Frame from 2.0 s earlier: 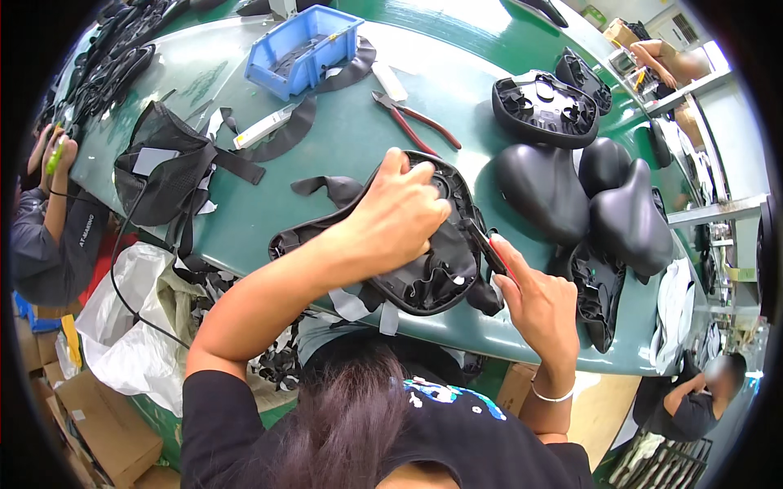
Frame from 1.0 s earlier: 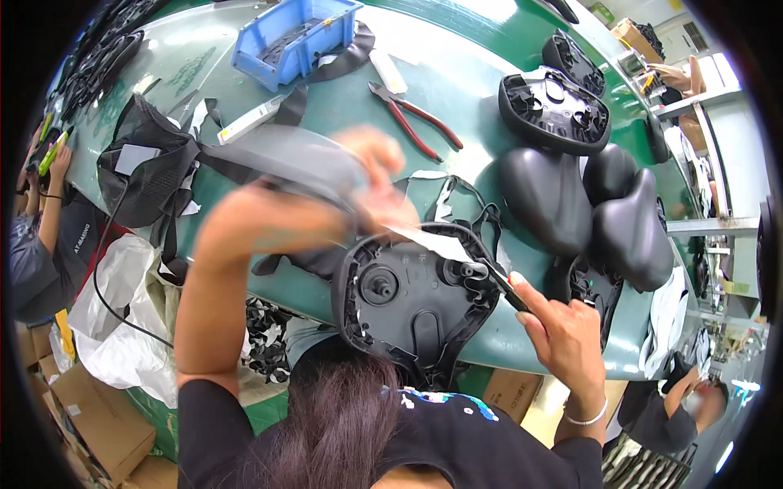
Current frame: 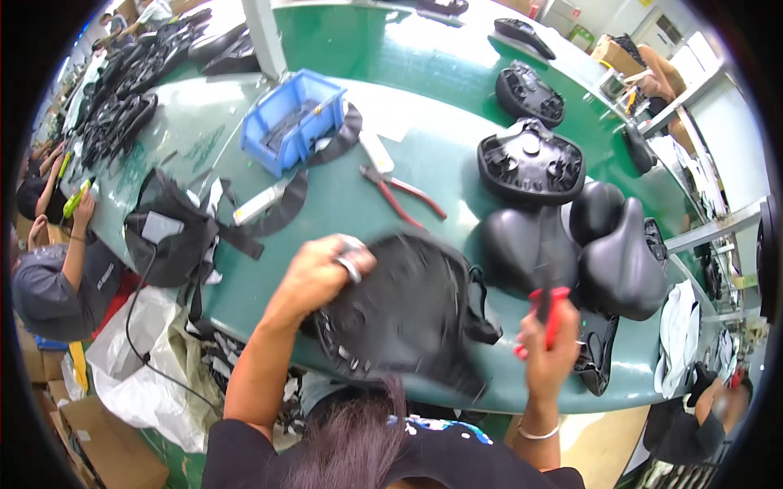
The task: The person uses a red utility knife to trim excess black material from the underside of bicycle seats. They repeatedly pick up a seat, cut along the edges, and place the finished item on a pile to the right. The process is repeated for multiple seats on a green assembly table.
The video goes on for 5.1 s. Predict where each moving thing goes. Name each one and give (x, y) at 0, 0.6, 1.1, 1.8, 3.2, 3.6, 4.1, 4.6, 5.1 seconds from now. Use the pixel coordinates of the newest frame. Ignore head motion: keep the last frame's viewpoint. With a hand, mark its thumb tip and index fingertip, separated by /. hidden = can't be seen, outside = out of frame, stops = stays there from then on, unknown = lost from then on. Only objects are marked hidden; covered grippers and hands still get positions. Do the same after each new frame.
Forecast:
red utility knife: (547, 300) (513, 103) (496, 144) (482, 300) (453, 335) (459, 285) (465, 267) (489, 315) (479, 334)
black bicycle seat: (398, 306) (288, 36) stops
black bicycle seat: (530, 94) (516, 88) (438, 94) (384, 283) (378, 314) (384, 302) (413, 327) (413, 325) (414, 291)
black trim strip: hidden hidden hidden hidden (385, 233) (418, 253) (317, 293) (309, 216) (357, 228)
left hand: (365, 261)/(362, 255) (431, 266)/(434, 258) (372, 187)/(404, 187) (392, 219)/(387, 213) (402, 236)/(409, 254) (414, 234)/(408, 229) (337, 276)/(370, 309) (307, 213)/(296, 179) (406, 325)/(374, 276)
right hand: (526, 321)/(543, 294) (509, 91)/(517, 95) (481, 131)/(479, 135) (491, 325)/(471, 294) (461, 362)/(463, 326) (467, 314)/(470, 274) (487, 279)/(458, 263) (507, 339)/(498, 304) (473, 359)/(491, 323)

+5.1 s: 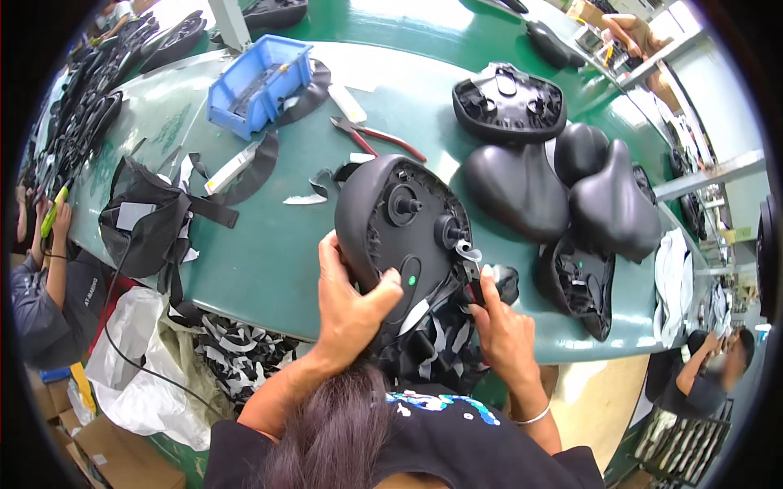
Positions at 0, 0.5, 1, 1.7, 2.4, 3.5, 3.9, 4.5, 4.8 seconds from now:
red utility knife: (475, 281) (514, 254) (588, 64) (536, 48) (379, 278) (481, 247) (521, 187) (448, 268) (454, 242)
black bicycle seat: (401, 238) (394, 252) (337, 4) (337, 4) (337, 4) (337, 4) (337, 4) hidden hidden
black bicycle seat: (553, 45) (553, 45) (553, 45) (520, 27) (393, 153) (345, 268) (374, 263) (363, 255) (366, 255)
black trim strip: hidden hidden hidden hidden hidden hidden (463, 224) (347, 152) (424, 171)
left hand: (396, 273)/(358, 225) (393, 301)/(359, 258) (460, 172)/(448, 138) (454, 202)/(452, 193) (363, 112)/(389, 127) (318, 246)/(307, 221) (376, 263)/(354, 215) (392, 172)/(390, 183) (412, 193)/(400, 170)
right hand: (471, 309)/(486, 268) (477, 279)/(516, 234) (561, 62)/(571, 55) (532, 34)/(534, 40) (428, 276)/(393, 238) (450, 284)/(490, 232) (492, 214)/(510, 176) (458, 300)/(458, 255) (463, 262)/(461, 223)

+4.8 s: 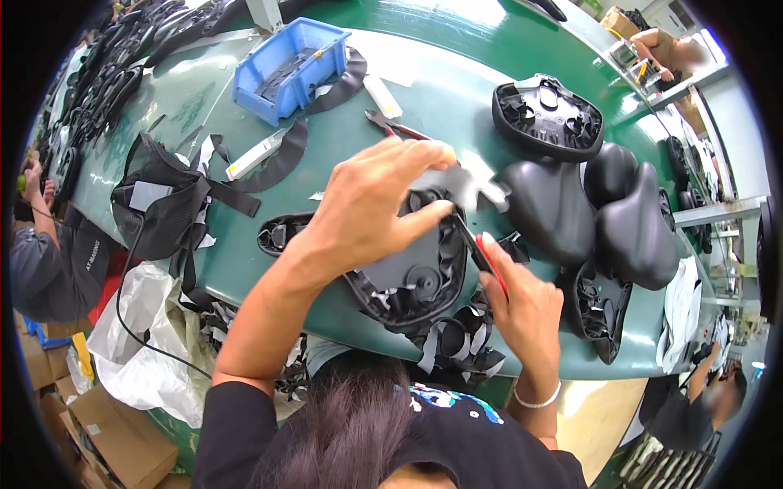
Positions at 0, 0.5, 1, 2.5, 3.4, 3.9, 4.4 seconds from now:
red utility knife: (482, 254) (502, 217) (505, 306) (561, 270) (522, 229) (493, 255) (508, 292)
black bicycle seat: (398, 267) (418, 269) (411, 295) (426, 287) outside outside hidden
black bicycle seat: (548, 119) (548, 119) (548, 119) (548, 119) (413, 223) (388, 244) (372, 281)
black trim strip: (465, 183) (366, 163) (304, 198) hidden hidden hidden hidden
left hand: (450, 205)/(439, 179) (365, 175)/(395, 185) (309, 141)/(310, 162) (398, 228)/(388, 223) (388, 156)/(396, 161) (418, 161)/(402, 161) (329, 214)/(322, 210)
right hand: (488, 275)/(491, 236) (522, 235)/(502, 203) (523, 341)/(520, 301) (558, 277)/(560, 256) (502, 250)/(514, 225) (505, 281)/(484, 246) (486, 315)/(517, 274)

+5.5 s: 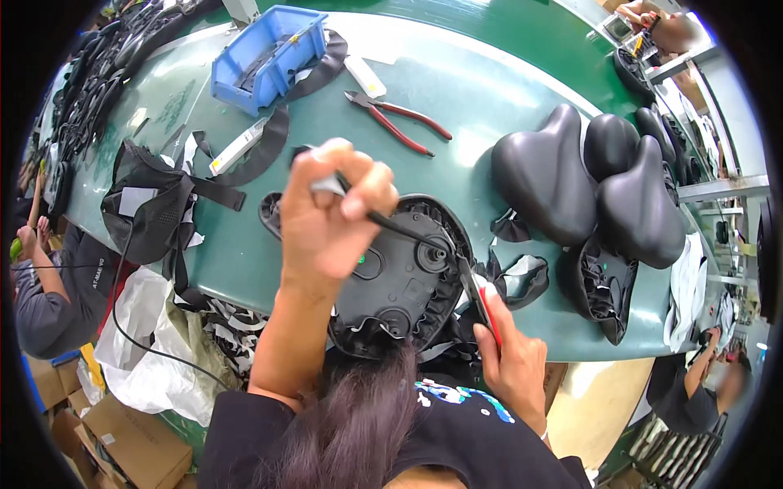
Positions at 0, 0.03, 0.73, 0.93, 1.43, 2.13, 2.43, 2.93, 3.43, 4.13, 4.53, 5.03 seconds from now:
red utility knife: (480, 300) (479, 295) (482, 203) (507, 228) (500, 244) (501, 198) (483, 290) (512, 334) (519, 291) (566, 43) (558, 35) (583, 77)
black bicycle seat: (394, 275) (391, 276) (417, 272) (403, 267) (403, 267) (403, 267) (369, 240) (377, 231) outside stops
black bicycle seat: (633, 73) (633, 73) (633, 73) (633, 73) (633, 73) (633, 73) (633, 73) (633, 73) (633, 73) (633, 73) outside (478, 81)
black trim strip: (367, 210) (373, 212) (339, 263) (198, 245) (418, 208) (261, 165) (261, 165) (261, 165) hidden hidden hidden hidden
left hand: (365, 143)/(372, 164) (390, 162)/(389, 178) (297, 231)/(340, 262) (92, 208)/(107, 214) (451, 134)/(441, 157) (425, 243)/(388, 240) (434, 266)/(416, 271) (392, 244)/(396, 257) (304, 155)/(307, 153) (464, 151)/(460, 142) (459, 162)/(458, 157) (442, 115)/(419, 81)
right hand: (481, 330)/(488, 289) (483, 321)/(490, 278) (510, 217)/(479, 195) (533, 255)/(509, 217) (521, 278)/(509, 230) (473, 222)/(511, 171) (484, 303)/(496, 259) (498, 350)/(509, 310) (493, 308)/(509, 280) (557, 31)/(562, 34) (548, 23)/(557, 28) (572, 64)/(568, 70)

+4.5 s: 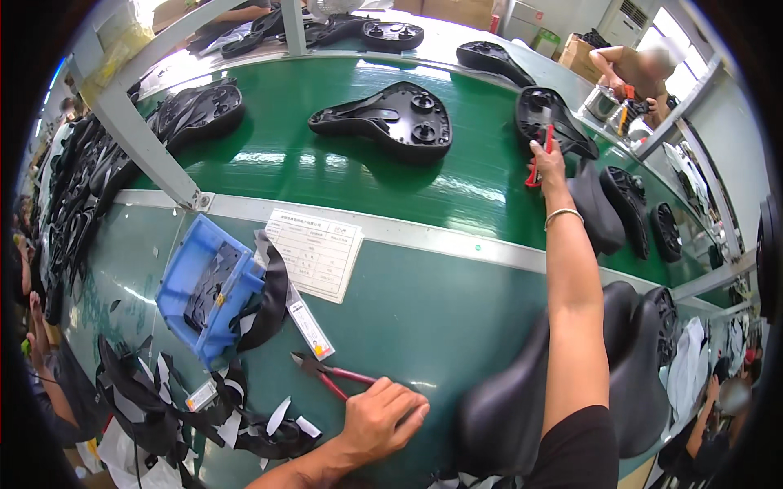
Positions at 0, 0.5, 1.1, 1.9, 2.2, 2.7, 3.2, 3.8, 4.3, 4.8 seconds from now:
red utility knife: (541, 152) (574, 240) (517, 420) (443, 484) outside (486, 458) (417, 482) outside outside outside
black bicycle seat: (551, 120) (444, 337) stops
black bicycle seat: (596, 205) (596, 205) (493, 339) (340, 485) outside (342, 488) (349, 487) outside (346, 459) outside
black trim strip: hidden hidden hidden hidden hidden (431, 469) (380, 481) outside (262, 415) outside
left hand: (423, 406)/(421, 403) (398, 383)/(368, 351) (350, 372)/(373, 345) (329, 470)/(327, 438) (297, 486)/(293, 458) outside/(252, 476) (369, 475)/outside outside (265, 424)/(292, 423) (106, 478)/outside
right hand: (529, 140)/(539, 141) (561, 233)/(555, 228) (498, 428)/(498, 406) outside/(430, 486) outside (453, 477)/(479, 440) outside/(428, 486) outside outside outside

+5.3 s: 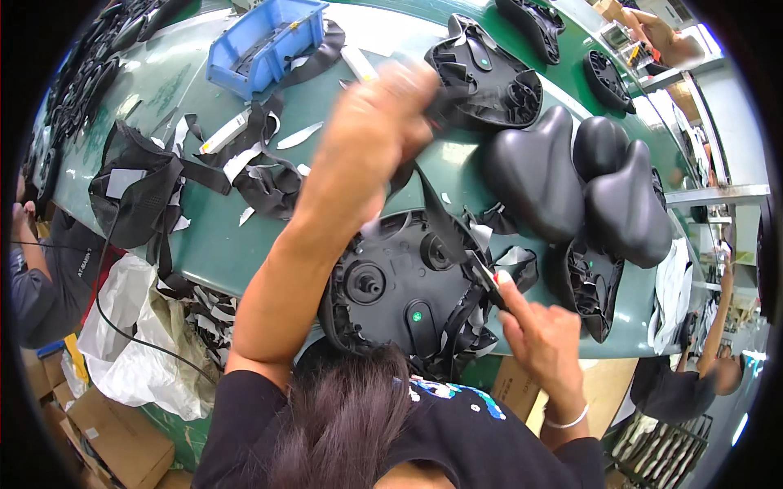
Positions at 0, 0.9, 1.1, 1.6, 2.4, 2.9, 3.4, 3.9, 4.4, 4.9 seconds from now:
red utility knife: (488, 281) (568, 39) (527, 37) (522, 174) (462, 269) (497, 178) (460, 239) (445, 235) (445, 220) (494, 235)
black bicycle seat: (530, 24) (530, 24) (509, 4) (399, 37) (365, 231) (347, 247) (353, 258) (352, 257) (352, 221) (416, 279)
black trim strip: (428, 171) (425, 187) (416, 183) hidden hidden hidden hidden hidden hidden hidden
black trim strip: hidden hidden hidden hidden hidden (451, 231) (418, 213) (442, 147) (312, 117) (202, 212)
left hand: (405, 83)/(420, 111) (450, 208)/(442, 201) (438, 148)/(413, 158) (426, 94)/(364, 43) (348, 173)/(350, 167) (299, 226)/(276, 196) (414, 212)/(395, 220) (402, 188)/(400, 167) (339, 111)/(354, 123) (107, 165)/(154, 235)
right hand: (504, 321)/(502, 279) (550, 46)/(566, 50) (509, 42)/(525, 42) (538, 141)/(496, 136) (464, 301)/(469, 258) (471, 203)/(488, 158) (471, 260)/(470, 214) (453, 264)/(452, 219) (456, 251)/(448, 209) (515, 265)/(496, 226)

